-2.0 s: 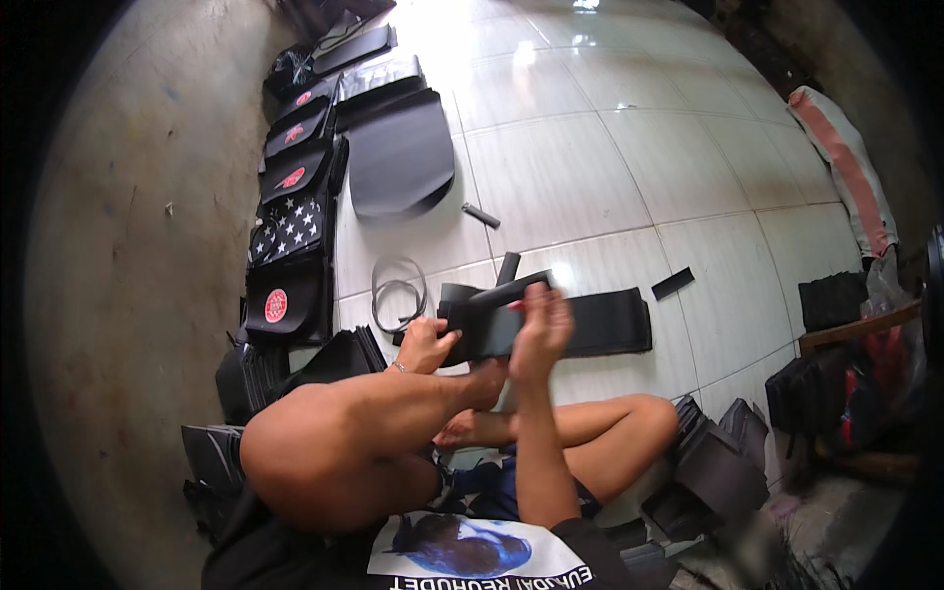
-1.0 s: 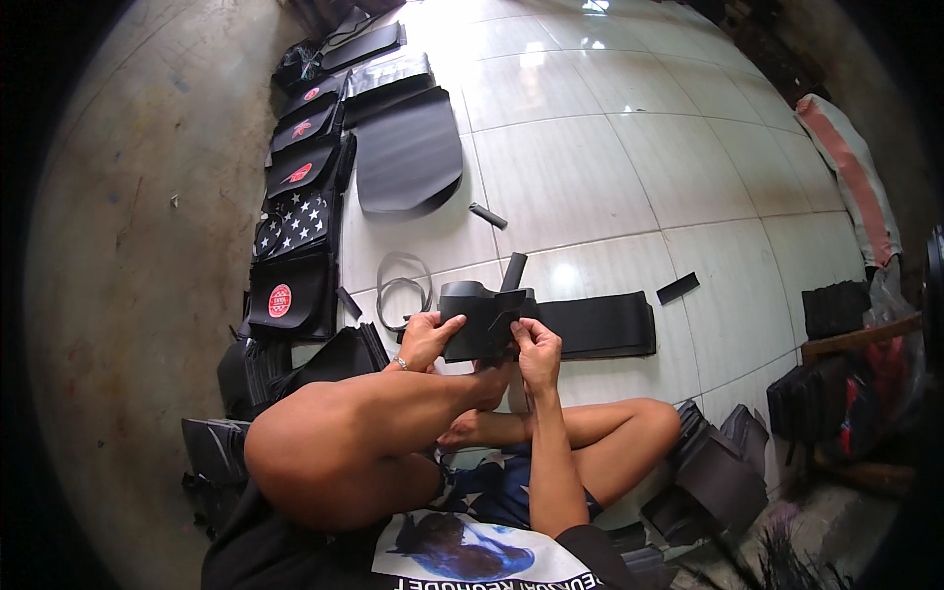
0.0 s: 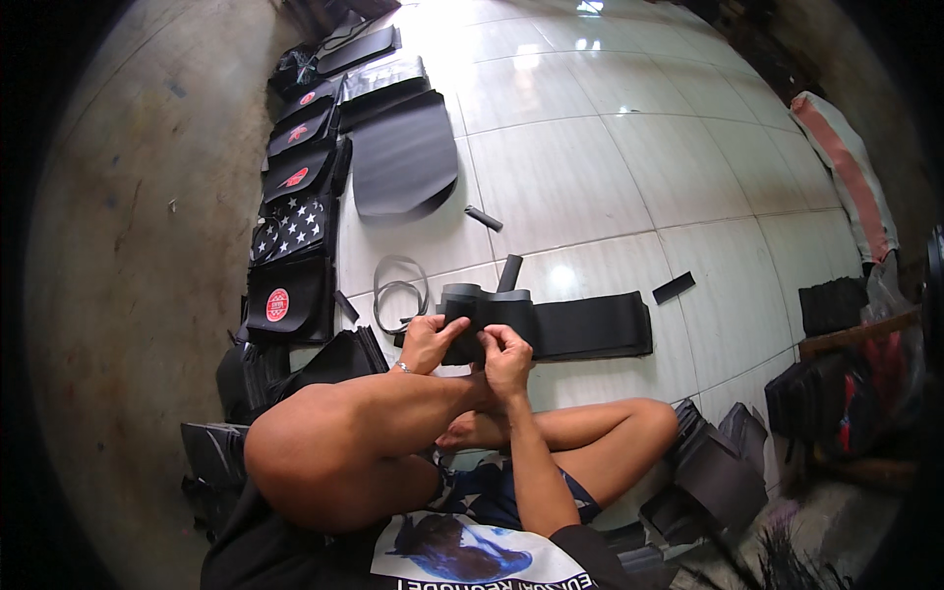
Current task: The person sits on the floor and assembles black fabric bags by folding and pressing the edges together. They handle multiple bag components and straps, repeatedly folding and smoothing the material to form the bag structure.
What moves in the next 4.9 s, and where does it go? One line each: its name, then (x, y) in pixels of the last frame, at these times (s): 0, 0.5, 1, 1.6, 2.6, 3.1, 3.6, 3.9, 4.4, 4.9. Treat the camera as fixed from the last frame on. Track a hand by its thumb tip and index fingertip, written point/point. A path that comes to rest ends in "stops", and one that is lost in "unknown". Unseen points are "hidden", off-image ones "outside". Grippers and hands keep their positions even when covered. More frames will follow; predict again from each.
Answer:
left hand: (462, 324)/(454, 332) (448, 316)/(456, 332) (451, 324)/(439, 292) (464, 322)/(466, 327) (450, 328)/(448, 312) (441, 322)/(437, 287) (466, 332)/(457, 338) (454, 320)/(448, 336) (446, 318)/(445, 326) (462, 325)/(461, 332)
right hand: (484, 332)/(488, 330) (523, 323)/(536, 316) (656, 329)/(674, 330) (480, 340)/(486, 336) (524, 325)/(537, 318) (519, 338)/(514, 350) (470, 351)/(483, 357) (501, 335)/(502, 334) (640, 329)/(646, 324) (498, 344)/(499, 347)

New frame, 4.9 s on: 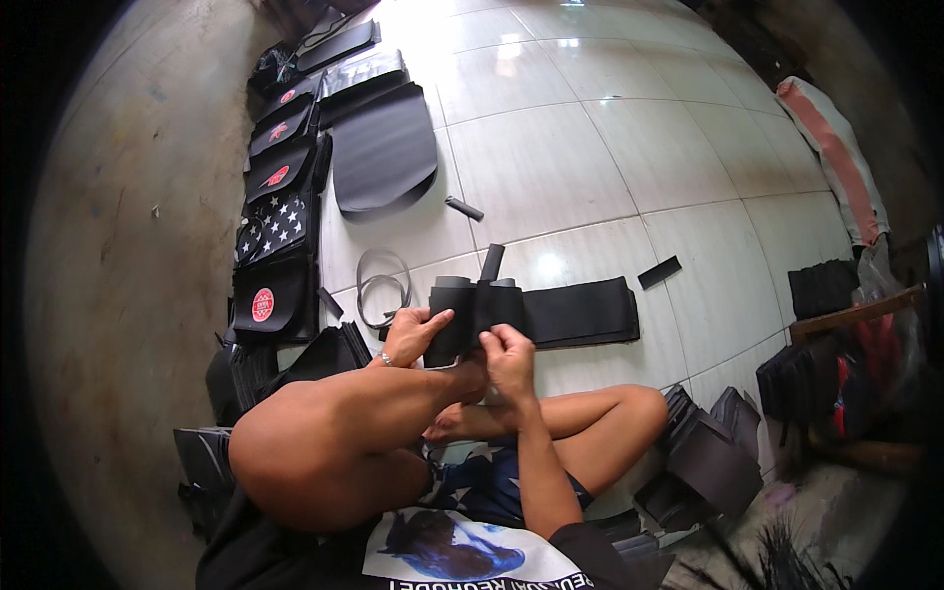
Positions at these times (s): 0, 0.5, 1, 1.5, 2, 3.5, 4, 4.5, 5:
left hand: (448, 316)/(447, 324) (445, 309)/(448, 320) (433, 318)/(441, 303) (460, 315)/(458, 303) (450, 318)/(449, 310) (466, 344)/(466, 308) (435, 329)/(437, 306) (426, 316)/(430, 303) (443, 312)/(453, 303)
right hand: (485, 335)/(486, 338) (472, 336)/(496, 310) (641, 329)/(659, 326) (465, 325)/(469, 315) (478, 331)/(473, 335) (473, 317)/(478, 333) (481, 315)/(478, 306) (612, 322)/(616, 316) (527, 320)/(527, 327)

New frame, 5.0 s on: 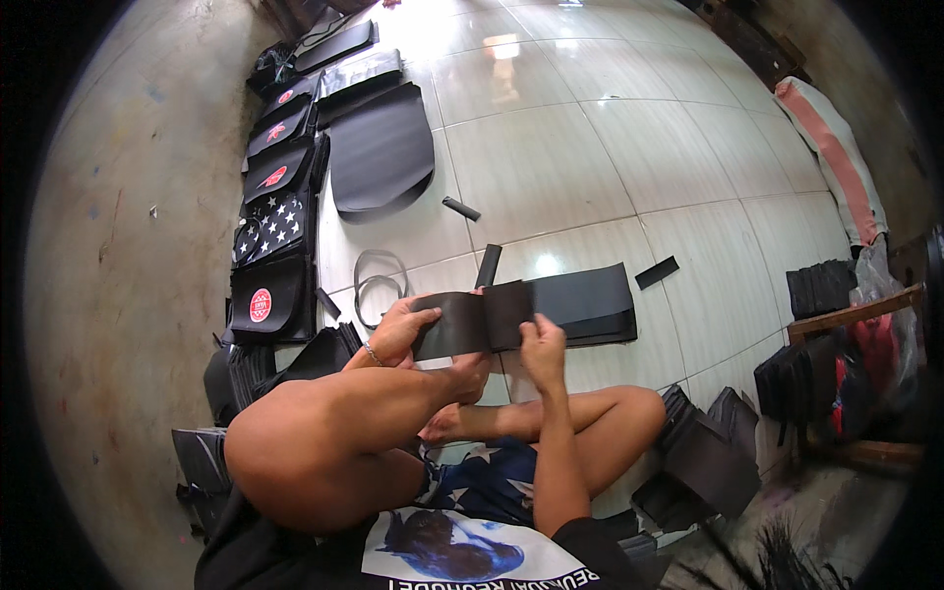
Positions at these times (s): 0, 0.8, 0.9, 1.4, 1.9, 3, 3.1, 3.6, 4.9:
stack of long black fabric strips: (522, 313) (526, 306) (538, 305) (554, 309) (555, 321) (564, 332) (569, 301) (565, 282) (551, 256)
left hand: (440, 312)/(450, 303) (441, 273)/(456, 268) (485, 254)/(512, 263) (525, 313)/(519, 273) (530, 336)/(538, 291) (532, 332)/(536, 307) (540, 303)/(545, 285) (532, 265)/(538, 250) (560, 226)/(547, 204)
right hand: (525, 320)/(524, 327) (640, 308)/(654, 301) (646, 318)/(658, 311) (601, 351)/(612, 339) (573, 333)/(585, 297) (613, 339)/(616, 309) (623, 314)/(627, 296) (618, 316)/(625, 296) (550, 310)/(551, 311)

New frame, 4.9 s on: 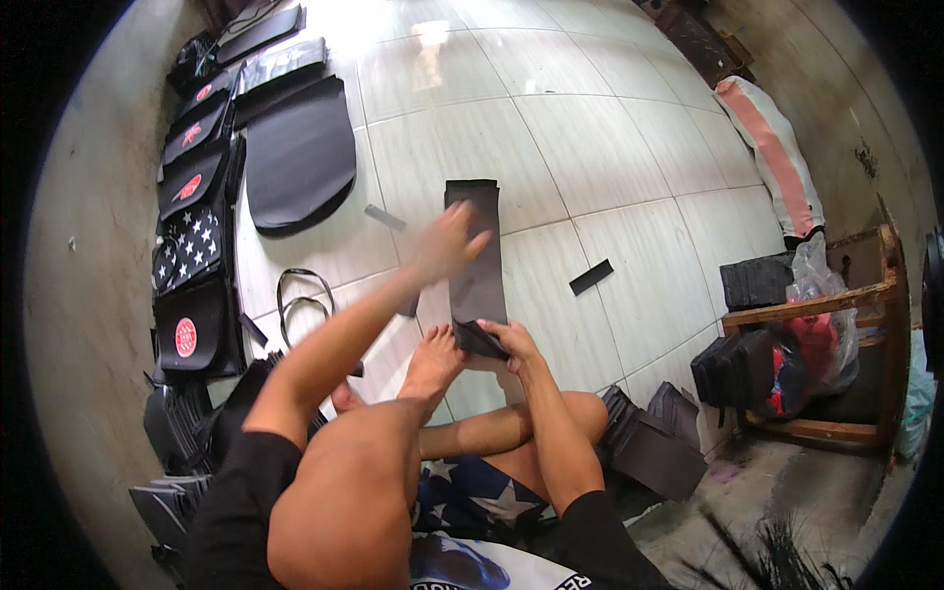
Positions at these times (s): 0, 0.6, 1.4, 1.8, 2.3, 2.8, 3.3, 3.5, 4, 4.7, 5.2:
stack of long black fabric strips: (476, 265) (459, 272) (464, 267) (462, 268) (466, 281) (472, 297) (473, 294) (468, 287) (478, 320) stops
left hand: (488, 239)/(472, 213) (454, 313)/(455, 309) (457, 298)/(452, 312) (460, 304)/(440, 308) (460, 315)/(452, 320) (465, 328)/(462, 305) (420, 321)/(428, 295) (419, 306)/(426, 279) (417, 308)/(420, 306) (410, 307)/(410, 304) (400, 308)/(400, 306)
right hand: (479, 322)/(478, 321) (476, 321)/(470, 322) (451, 369)/(462, 318) (442, 369)/(459, 323) (462, 315)/(473, 326) (499, 285)/(481, 283) (546, 266)/(543, 260) (536, 267)/(538, 266) (549, 299)/(549, 299) (544, 303)/(545, 302) (543, 304)/(546, 302)

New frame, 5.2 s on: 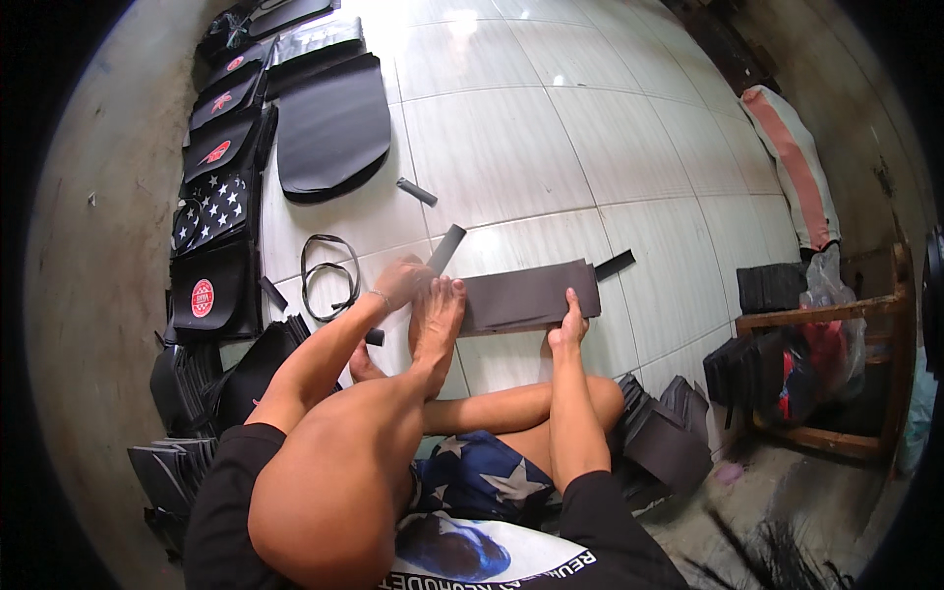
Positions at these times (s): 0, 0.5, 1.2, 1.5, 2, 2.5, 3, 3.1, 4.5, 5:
stack of long black fabric strips: (504, 301) (449, 296) (422, 315) (421, 316) (430, 316) (452, 310) (458, 308) (474, 310) (461, 306) (459, 306)
left hand: (428, 282)/(428, 280) (407, 277)/(435, 291) (399, 330)/(392, 323) (403, 331)/(395, 326) (399, 332)/(387, 323) (404, 329)/(396, 324) (396, 332)/(386, 327) (407, 331)/(398, 328) (388, 325)/(381, 315) (386, 326)/(381, 315)
right hand: (569, 289)/(571, 287) (447, 310)/(459, 287) (412, 332)/(422, 305) (421, 330)/(443, 296) (501, 302)/(492, 294) (434, 317)/(450, 286) (501, 289)/(495, 286) (581, 296)/(576, 294) (410, 309)/(413, 290) (471, 301)/(481, 285)

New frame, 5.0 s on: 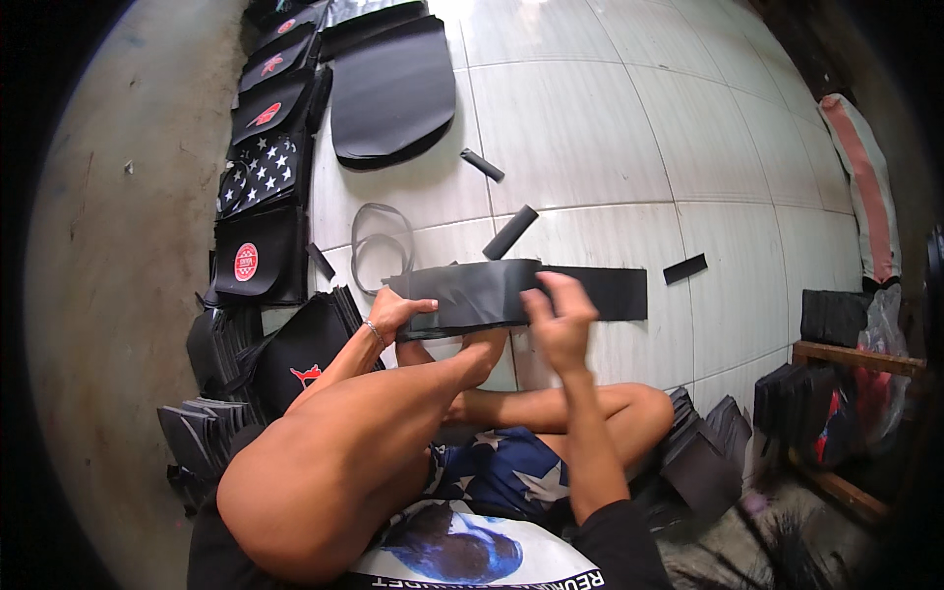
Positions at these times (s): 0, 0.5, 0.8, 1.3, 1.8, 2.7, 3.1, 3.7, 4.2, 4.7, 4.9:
right hand: (531, 292)/(544, 276) (520, 275)/(518, 268) (682, 311)/(687, 305) (467, 295)/(471, 278) (675, 299)/(678, 294) (664, 296)/(669, 291) (468, 297)/(478, 275) (460, 294)/(481, 267) (668, 315)/(665, 309) (474, 298)/(479, 279) (612, 294)/(603, 291)

